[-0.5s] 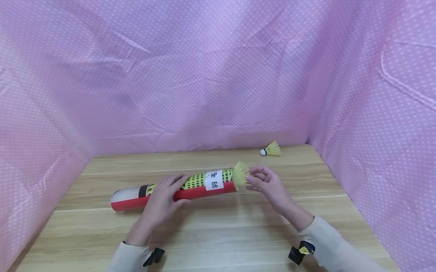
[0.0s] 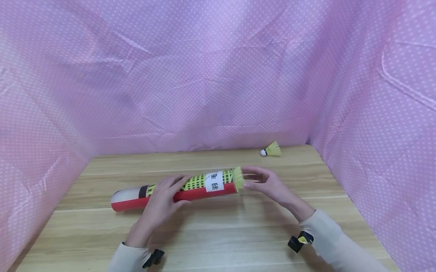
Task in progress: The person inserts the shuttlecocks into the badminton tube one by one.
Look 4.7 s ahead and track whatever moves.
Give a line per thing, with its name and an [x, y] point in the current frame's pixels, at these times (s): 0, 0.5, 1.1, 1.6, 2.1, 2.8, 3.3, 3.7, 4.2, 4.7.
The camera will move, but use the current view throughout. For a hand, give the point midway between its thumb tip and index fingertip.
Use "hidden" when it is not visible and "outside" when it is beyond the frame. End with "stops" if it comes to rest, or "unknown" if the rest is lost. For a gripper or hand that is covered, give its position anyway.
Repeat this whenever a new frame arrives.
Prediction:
yellow shuttlecock: [271, 150] [271, 150] [271, 150] [271, 150] [273, 150] [274, 153] [272, 156] [265, 164] [249, 181] [242, 181]
right hand: [241, 178] [236, 180] [235, 180] [258, 163] [276, 149] [278, 154] [276, 157] [270, 164] [252, 182] [248, 181]

